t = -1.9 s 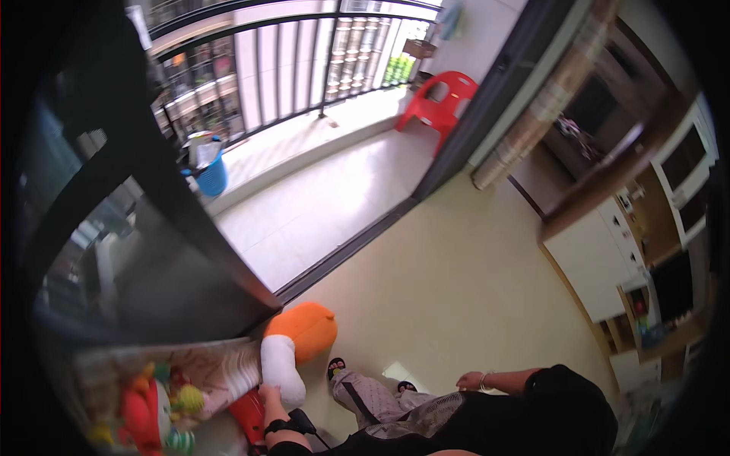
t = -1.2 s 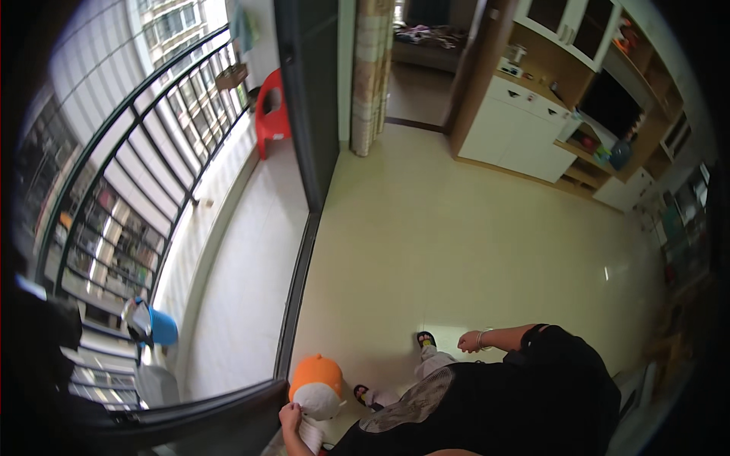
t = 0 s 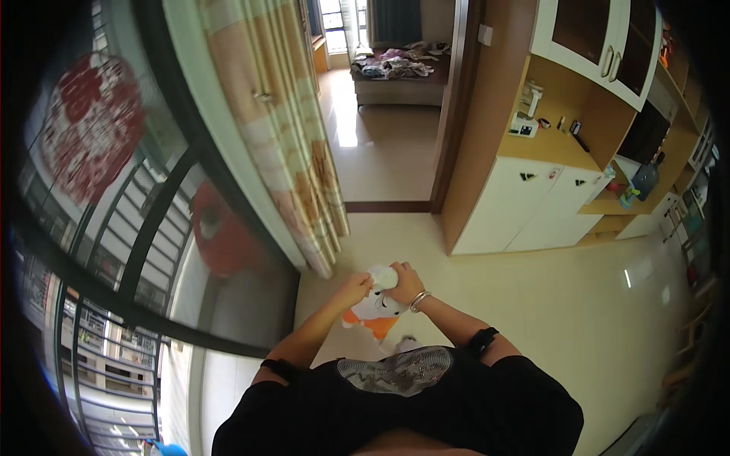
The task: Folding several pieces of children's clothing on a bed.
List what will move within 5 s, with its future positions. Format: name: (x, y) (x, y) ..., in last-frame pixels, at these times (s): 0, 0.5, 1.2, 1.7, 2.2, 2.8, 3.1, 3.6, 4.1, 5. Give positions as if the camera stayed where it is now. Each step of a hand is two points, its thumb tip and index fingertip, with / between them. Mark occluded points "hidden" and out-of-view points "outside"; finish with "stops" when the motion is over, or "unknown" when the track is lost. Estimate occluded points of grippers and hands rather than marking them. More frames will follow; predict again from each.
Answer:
orange and white plush alpaca stool: (374, 303) (385, 164) (373, 110) (388, 102) (388, 109) (388, 105) (389, 99) (387, 94) (398, 90) (413, 105)
left hand: (371, 279)/(369, 289) (371, 140)/(373, 145) (372, 96)/(371, 98) (379, 88)/(381, 90) (382, 94)/(381, 97) (384, 93)/(385, 97) (385, 87)/(385, 89) (391, 88)/(390, 91) (381, 84)/(381, 87) (369, 83)/(367, 85)
right hand: (383, 293)/(390, 267) (397, 129)/(403, 119) (448, 39)/(460, 31) (451, 35)/(459, 27) (458, 46)/(467, 47) (480, 52)/(489, 48) (413, 73)/(425, 68) (393, 95)/(402, 94) (403, 89)/(404, 87) (413, 106)/(415, 108)

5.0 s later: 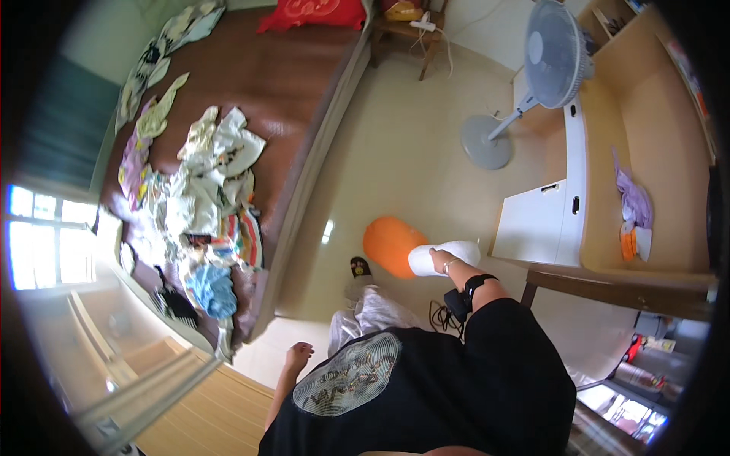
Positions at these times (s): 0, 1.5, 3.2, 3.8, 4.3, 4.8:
orange and white plush alpaca stool: (408, 251) hidden hidden hidden (380, 229) (387, 248)
left hand: (308, 345)/(310, 347) (421, 135)/(418, 137) (435, 146)/(428, 150) (365, 178)/(360, 179) (278, 258)/(274, 259) (271, 263)/(253, 270)
right hand: (434, 263)/(431, 255) (536, 108)/(542, 107) (544, 109)/(542, 110) (489, 140)/(486, 143) (354, 181)/(353, 182) (380, 225)/(368, 226)

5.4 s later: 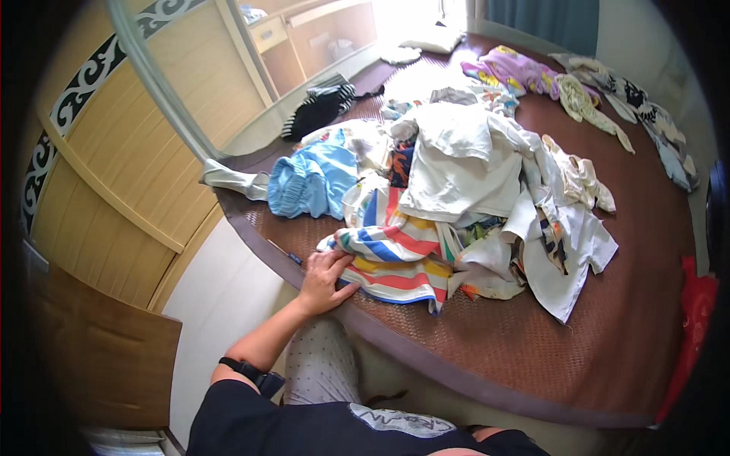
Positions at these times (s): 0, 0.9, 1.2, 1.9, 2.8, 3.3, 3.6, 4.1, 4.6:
orange and white plush alpaca stool: hidden hidden hidden hidden (391, 415) (391, 415) (379, 424) (366, 433) hidden
white child's T-shirt with fries and burger print: (565, 253) (565, 253) (565, 253) (565, 253) (553, 256) (557, 267) stops
left hand: (357, 285)/(350, 258) (338, 387)/(342, 379) (336, 391)/(334, 387) (309, 333)/(311, 331) (315, 421)/(317, 420) (310, 414)/(312, 412) (302, 414)/(305, 411) (305, 418)/(306, 414) (295, 426)/(299, 422)
right hand: (410, 397)/(412, 383) (482, 445)/(492, 434) (476, 450)/(485, 447) outside (569, 311)/(569, 309) (637, 363)/(642, 356) outside outside outside

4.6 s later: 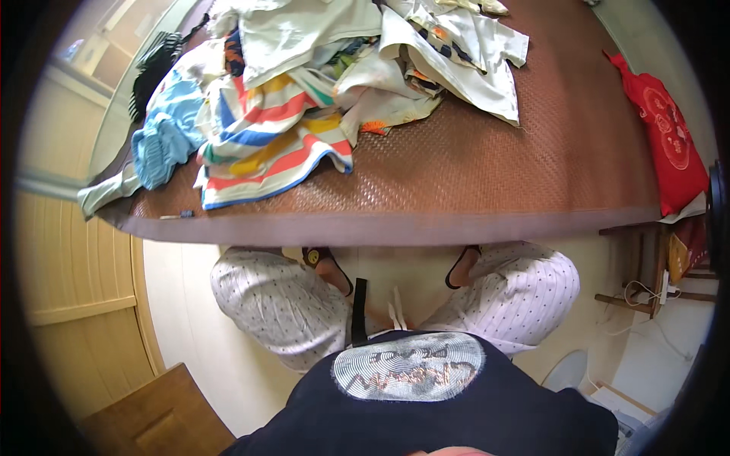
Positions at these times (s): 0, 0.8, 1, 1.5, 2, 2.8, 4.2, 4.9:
white child's T-shirt with fries and burger print: (465, 59) (465, 59) (476, 62) (446, 181) (440, 174) (482, 106) (452, 170) (432, 292)
left hand: (324, 378)/(325, 371) (357, 75)/(354, 40) (403, 57)/(414, 34) (393, 245)/(402, 230) (372, 131)/(354, 112) (316, 11)/outside (412, 216)/(417, 171) (378, 298)/(422, 272)
right hand: (515, 356)/(513, 357) (536, 343)/(535, 344) (588, 230)/(592, 231) (501, 226)/(492, 206) (529, 135)/(531, 128) (616, 79)/(617, 66) (497, 184)/(484, 170) (499, 235)/(460, 232)

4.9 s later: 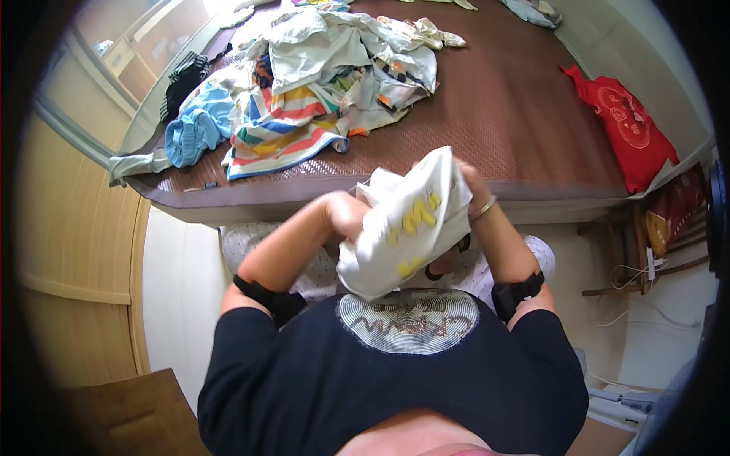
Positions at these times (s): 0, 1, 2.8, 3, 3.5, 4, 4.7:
white child's T-shirt with fries and burger print: (405, 226) (364, 242) (361, 209) (366, 198) (382, 183) (386, 215) (356, 228)
left hand: (362, 223)/(396, 209) (325, 205)/(325, 194) (316, 192)/(354, 156) (364, 222)/(383, 177) (328, 166)/(347, 147) (324, 218)/(331, 206) (323, 223)/(334, 210)
right hand: (444, 166)/(418, 169) (426, 202)/(433, 190) (437, 169)/(422, 162) (372, 215)/(358, 197) (479, 162)/(454, 149) (520, 145)/(515, 125) (403, 202)/(414, 198)

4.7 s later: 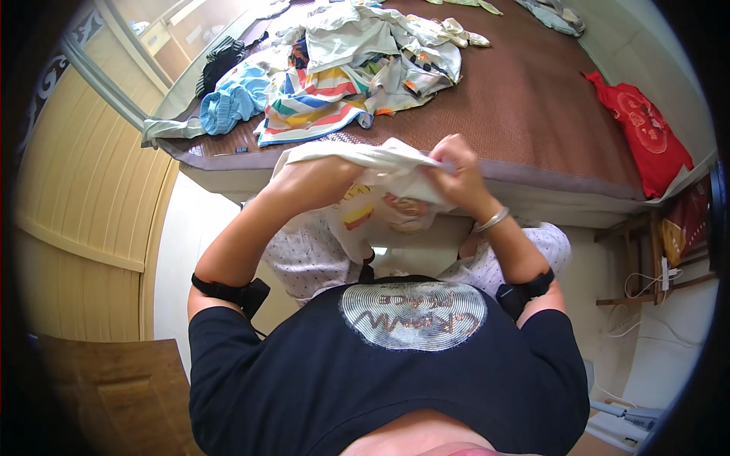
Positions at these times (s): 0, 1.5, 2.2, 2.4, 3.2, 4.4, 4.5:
white child's T-shirt with fries and burger print: (376, 188) (456, 140) (455, 139) (455, 141) (458, 148) (463, 132) (465, 133)
left hand: (346, 181)/(357, 170) (414, 117)/(416, 88) (410, 175)/(410, 168) (406, 175)/(406, 170) (422, 85)/(426, 93) (446, 119)/(449, 92) (446, 129)/(451, 102)
right hand: (422, 167)/(433, 165) (496, 110)/(502, 89) (530, 109)/(524, 112) (535, 109)/(532, 115) (498, 99)/(501, 104) (514, 133)/(523, 143) (512, 135)/(521, 144)

